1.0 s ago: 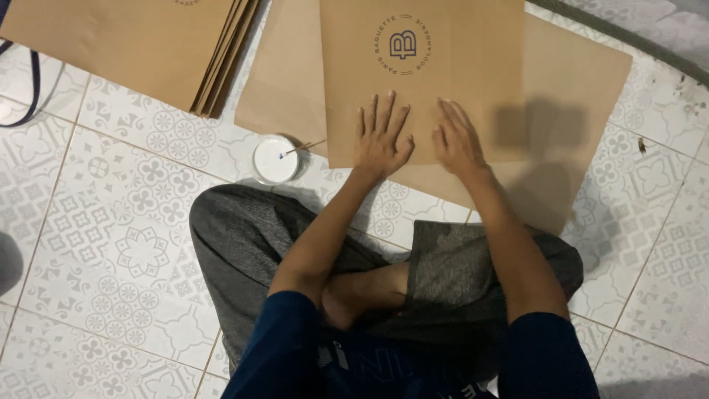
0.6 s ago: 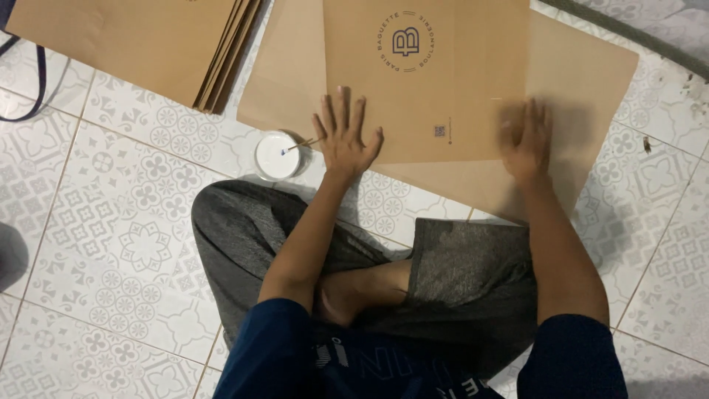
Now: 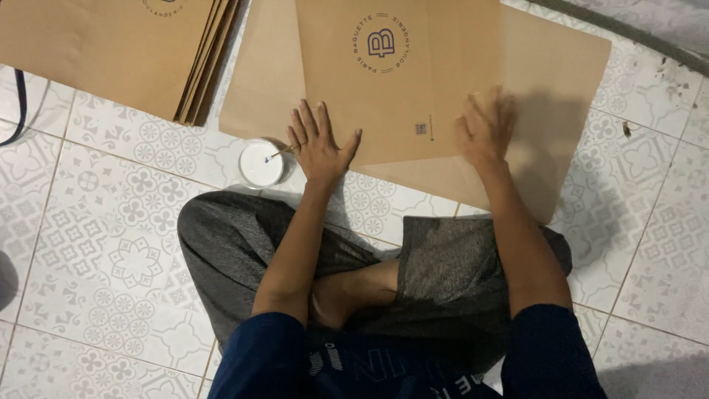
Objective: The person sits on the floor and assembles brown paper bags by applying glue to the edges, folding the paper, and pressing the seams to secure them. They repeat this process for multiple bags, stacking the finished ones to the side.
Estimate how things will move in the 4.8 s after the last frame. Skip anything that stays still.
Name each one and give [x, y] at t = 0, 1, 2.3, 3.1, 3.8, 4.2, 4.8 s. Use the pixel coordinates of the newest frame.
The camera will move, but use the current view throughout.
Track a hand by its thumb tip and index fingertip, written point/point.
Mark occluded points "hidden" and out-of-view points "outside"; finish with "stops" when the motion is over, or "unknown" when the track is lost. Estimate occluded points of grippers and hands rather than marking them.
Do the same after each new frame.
left hand: [362, 134]/[321, 104] [361, 135]/[314, 105] [361, 137]/[318, 104] [361, 140]/[346, 109] [345, 134]/[303, 108] [318, 130]/[303, 106] [321, 130]/[304, 105]
right hand: [460, 116]/[467, 94] [484, 95]/[515, 83] [483, 108]/[514, 85] [450, 115]/[462, 91] [398, 116]/[401, 90] [311, 111]/[307, 92] [307, 102]/[312, 78]

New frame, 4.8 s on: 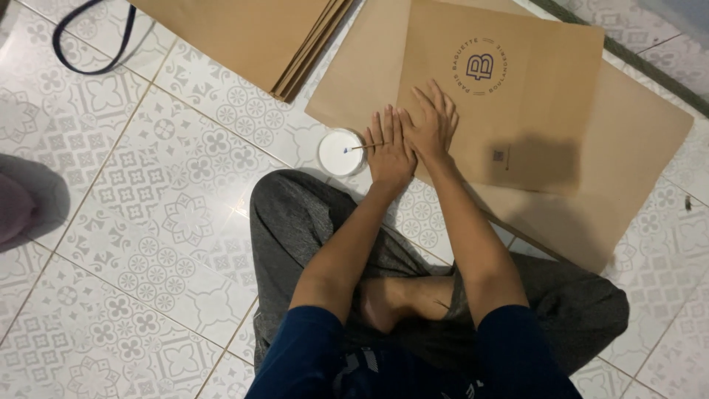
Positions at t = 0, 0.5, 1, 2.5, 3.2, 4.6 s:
brown paper bag with logo: [496, 99] [496, 99] [494, 103] [514, 139] outside outside
left hand: [408, 140]/[397, 112] [407, 139]/[396, 112] [407, 139]/[396, 110] [453, 208]/[435, 148] outside [472, 170]/[464, 169]
right hand: [401, 110]/[411, 88] [511, 124]/[513, 105] [582, 148]/[593, 133] [563, 215]/[574, 208] [302, 67]/[316, 56] [480, 174]/[477, 179]

